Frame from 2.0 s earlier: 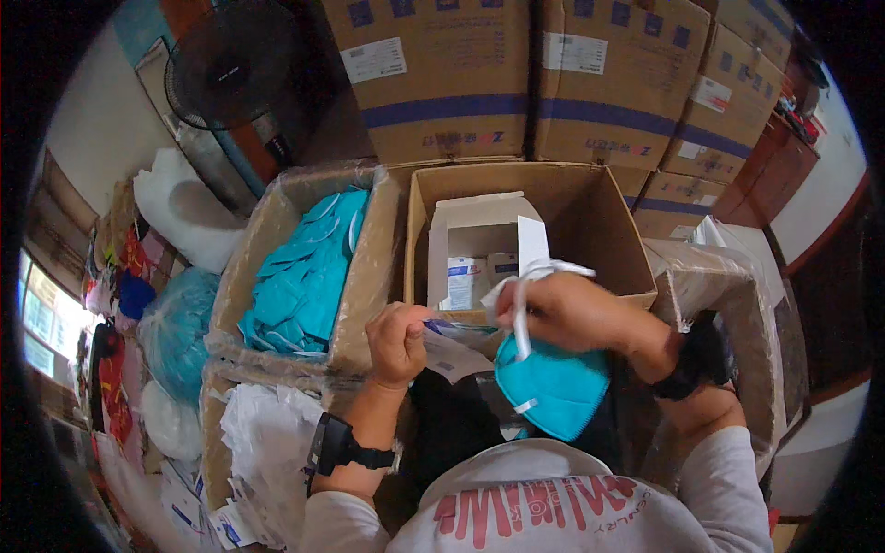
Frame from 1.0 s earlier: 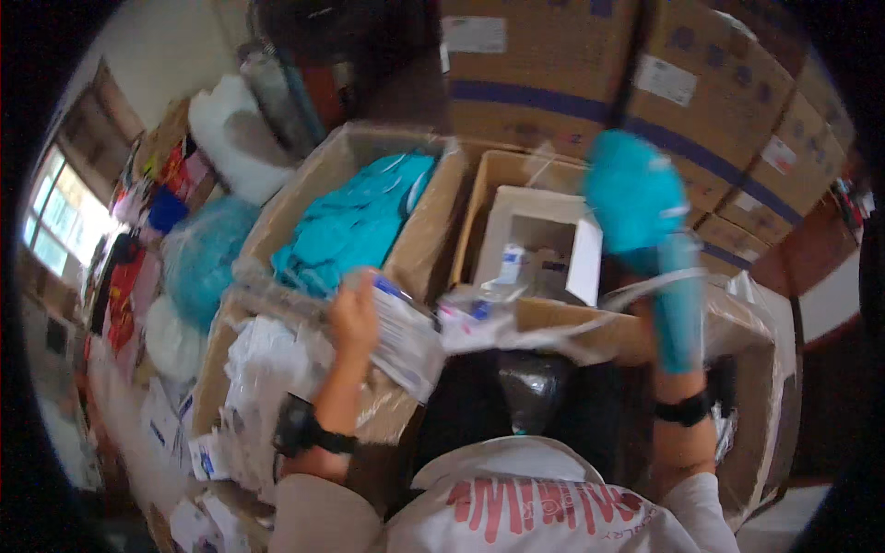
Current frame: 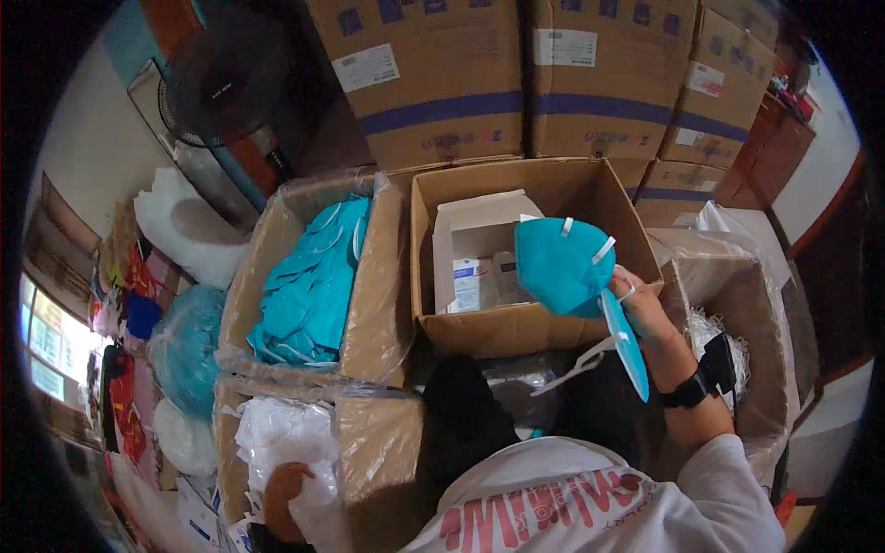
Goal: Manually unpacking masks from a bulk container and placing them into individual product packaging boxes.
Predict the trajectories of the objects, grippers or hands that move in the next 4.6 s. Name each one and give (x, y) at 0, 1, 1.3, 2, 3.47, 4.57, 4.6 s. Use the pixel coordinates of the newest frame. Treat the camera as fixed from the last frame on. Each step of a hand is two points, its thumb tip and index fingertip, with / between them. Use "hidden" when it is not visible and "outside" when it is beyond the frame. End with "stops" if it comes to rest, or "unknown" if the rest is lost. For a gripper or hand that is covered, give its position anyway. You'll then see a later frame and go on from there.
teal folded mask: (625, 346) (619, 332) (546, 334) hidden hidden hidden hidden
teal folded mask: (563, 265) (523, 345) (530, 336) (507, 349) (431, 338) (464, 457) (464, 457)
bunch of white elastic straps: hidden hidden (559, 294) hidden (516, 330) hidden hidden
left hand: (295, 473)/(300, 470) (516, 357)/(514, 349) (543, 360)/(535, 336) (501, 339)/(497, 342) (420, 258)/(422, 274) (508, 413)/(507, 419) (509, 420)/(506, 428)
right hand: (608, 278)/(590, 277) (614, 319)/(603, 326) (560, 309)/(548, 307) (550, 316)/(550, 294) (573, 345)/(562, 360) (521, 418)/(522, 412) (523, 425)/(521, 420)

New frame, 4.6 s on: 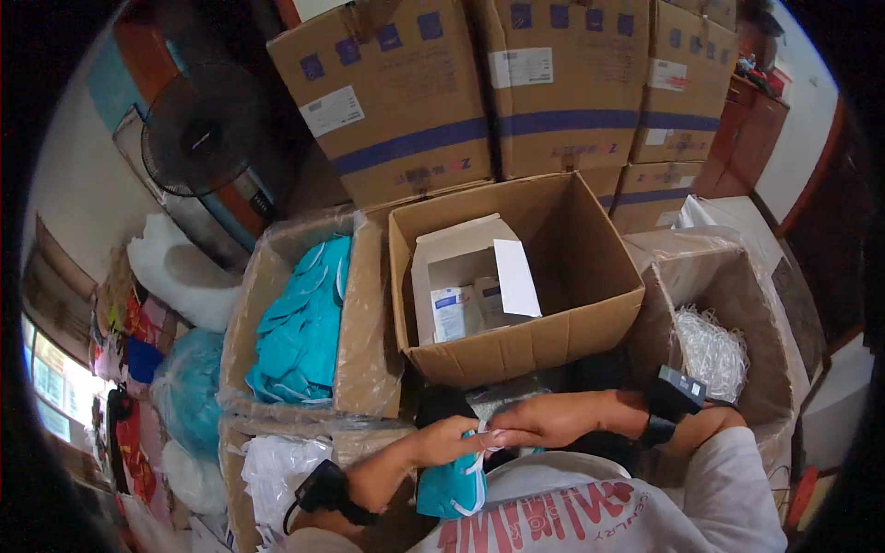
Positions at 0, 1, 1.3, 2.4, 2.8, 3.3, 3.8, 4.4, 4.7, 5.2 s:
teal folded mask: (452, 480) (405, 421) (425, 379) (450, 439) (464, 405) (413, 448) (446, 417) (438, 408) (429, 409) (459, 420)
bunch of white elastic straps: hidden (430, 441) (479, 384) (470, 379) (454, 362) (454, 422) (481, 385) (472, 414) (464, 411) (462, 342)
left hand: (493, 442)/(494, 449) (368, 348)/(383, 356) (384, 285)/(399, 295) (488, 402)/(485, 386) (469, 372)/(466, 363) (436, 432)/(437, 419) (474, 367)/(448, 358) (424, 346)/(436, 327) (417, 341)/(431, 333) (451, 344)/(456, 352)
right hand: (503, 447)/(504, 442) (602, 333)/(597, 355) (522, 311)/(498, 332) (483, 380)/(486, 374) (480, 385)/(488, 380) (608, 426)/(617, 433) (541, 383)/(534, 395) (477, 411)/(458, 406) (474, 415)/(446, 363) (439, 381)/(451, 402)

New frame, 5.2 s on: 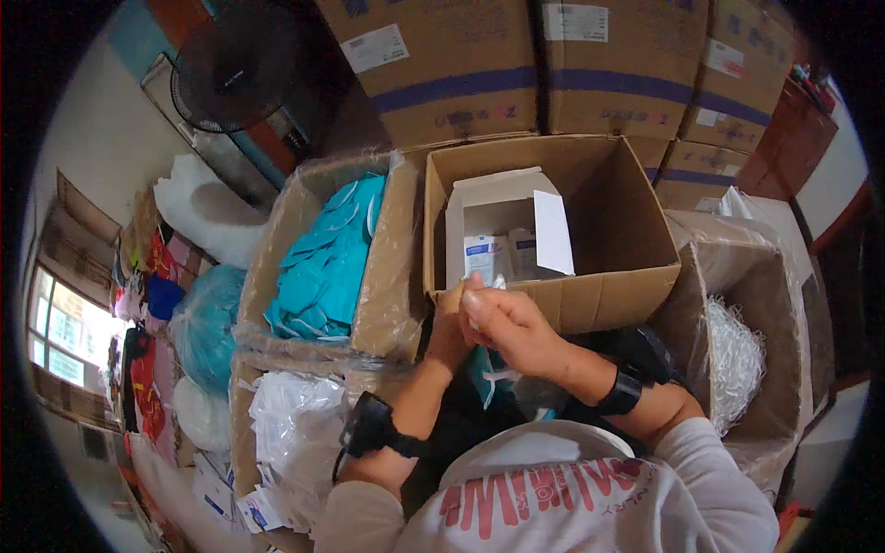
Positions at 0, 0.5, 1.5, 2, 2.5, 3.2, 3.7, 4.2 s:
teal folded mask: (481, 371) (454, 297) (493, 282) (415, 258) (340, 249) stops
bunch of white elastic straps: (495, 288) (483, 298) (458, 334) (673, 236) (725, 327) hidden hidden hidden
white printed mask pouch: hidden hidden hidden (484, 259) (484, 259) (477, 286) (480, 265) (497, 227)
left hand: (482, 289)/(485, 299) (407, 222)/(430, 246) (475, 222)/(488, 242) (363, 226)/(378, 232) (290, 230)/(283, 235) (510, 267)/(503, 264) (517, 247)/(517, 234) (455, 197)/(453, 193)
right hand: (467, 324)/(476, 349) (525, 212)/(499, 236) (451, 358)/(473, 369) (675, 256)/(657, 261) (724, 316)/(727, 312) (554, 253)/(558, 214) (558, 251)/(560, 216) (564, 234)/(573, 203)

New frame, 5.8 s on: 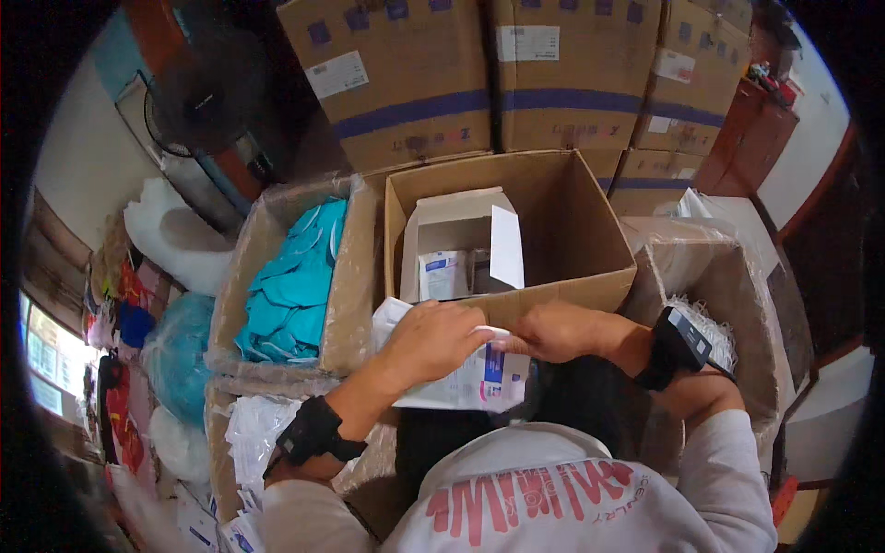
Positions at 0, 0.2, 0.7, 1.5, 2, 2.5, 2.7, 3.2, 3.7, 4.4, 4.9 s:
white printed mask pouch: (463, 371) (464, 408) (449, 388) (431, 327) (435, 325) (414, 325) (411, 326) (382, 341) (279, 438) (274, 429) (282, 429)
teal folded mask: hidden hidden hidden (445, 318) (495, 321) (555, 325) (504, 381) (511, 369) (606, 259) (562, 311) (550, 365)
teal folded mask: hidden hidden hidden hidden hidden (424, 320) (426, 325) (419, 312) (523, 197) (491, 244) (473, 284)
left hand: (483, 333)/(476, 329) (486, 353)/(482, 363) (449, 324)/(453, 328) (398, 291)/(397, 291) (410, 299)/(410, 297) (363, 311)/(370, 304) (377, 313)/(382, 310) (345, 314)/(347, 313) (302, 449)/(295, 441) (303, 408)/(308, 411) (435, 280)/(450, 273)
right hand: (501, 347)/(514, 339) (498, 369)/(510, 358) (495, 419)/(506, 403) (460, 337)/(451, 329) (450, 327)/(457, 318) (523, 260)/(509, 260) (456, 344)/(462, 325) (463, 321)/(459, 328) (581, 217)/(566, 221) (536, 258)/(527, 266) (530, 298)/(517, 305)

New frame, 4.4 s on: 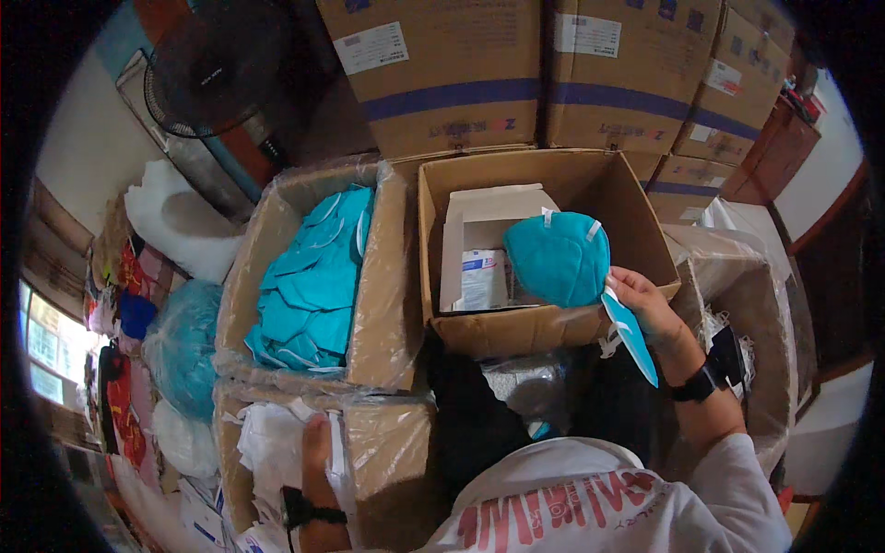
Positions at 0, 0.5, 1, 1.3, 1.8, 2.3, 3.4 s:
white printed mask pouch: (293, 445) (315, 464) (315, 464) (315, 464) (315, 464) (315, 464) hidden
teal folded mask: (631, 336) (611, 389) (595, 301) (578, 333) hidden hidden hidden
teal folded mask: (559, 259) (536, 301) (525, 342) (546, 341) (529, 356) (537, 367) (458, 386)
left hand: (324, 420)/(328, 421) (497, 298)/(507, 286) (505, 331)/(502, 317) (502, 329)/(520, 319) (521, 344)/(516, 338) (534, 341)/(525, 327) (493, 334)/(481, 327)
right hand: (608, 278)/(595, 285) (595, 319)/(578, 325) (621, 307)/(618, 291) (579, 339)/(578, 330) (593, 342)/(596, 317) (558, 354)/(565, 349) (605, 320)/(589, 341)

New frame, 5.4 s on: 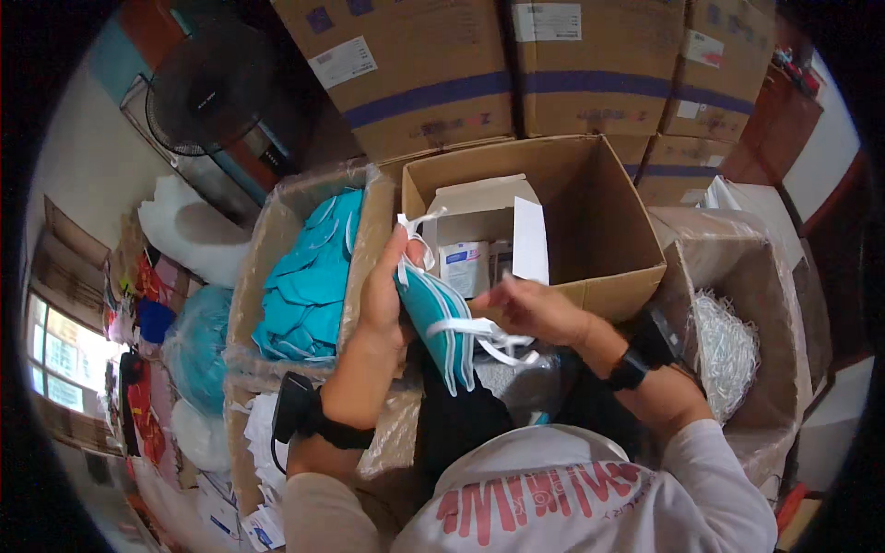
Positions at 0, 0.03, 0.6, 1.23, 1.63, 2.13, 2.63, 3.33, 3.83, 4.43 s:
teal folded mask: (455, 325) (455, 323) (408, 291) (400, 312) (403, 312) (357, 304) hidden hidden hidden hidden
teal folded mask: (433, 325) (433, 323) (384, 289) (377, 311) (381, 310) (325, 298) (402, 379) (453, 405) (397, 459) (443, 384)
left hand: (397, 228)/(410, 260) (396, 225)/(408, 256) (352, 215)/(363, 234) (345, 216)/(349, 252) (351, 216)/(357, 250) (278, 218)/(291, 238) (436, 341)/(435, 324) (479, 380)/(473, 376) (415, 434)/(417, 437) (477, 331)/(465, 338)
right hand: (513, 273)/(490, 304) (499, 282)/(476, 316) (500, 345)/(487, 373) (458, 338)/(433, 342) (453, 361)/(439, 371) (481, 349)/(483, 374) (474, 343)/(479, 353) (486, 381)/(494, 387) (643, 362)/(651, 378) (528, 345)/(523, 341)

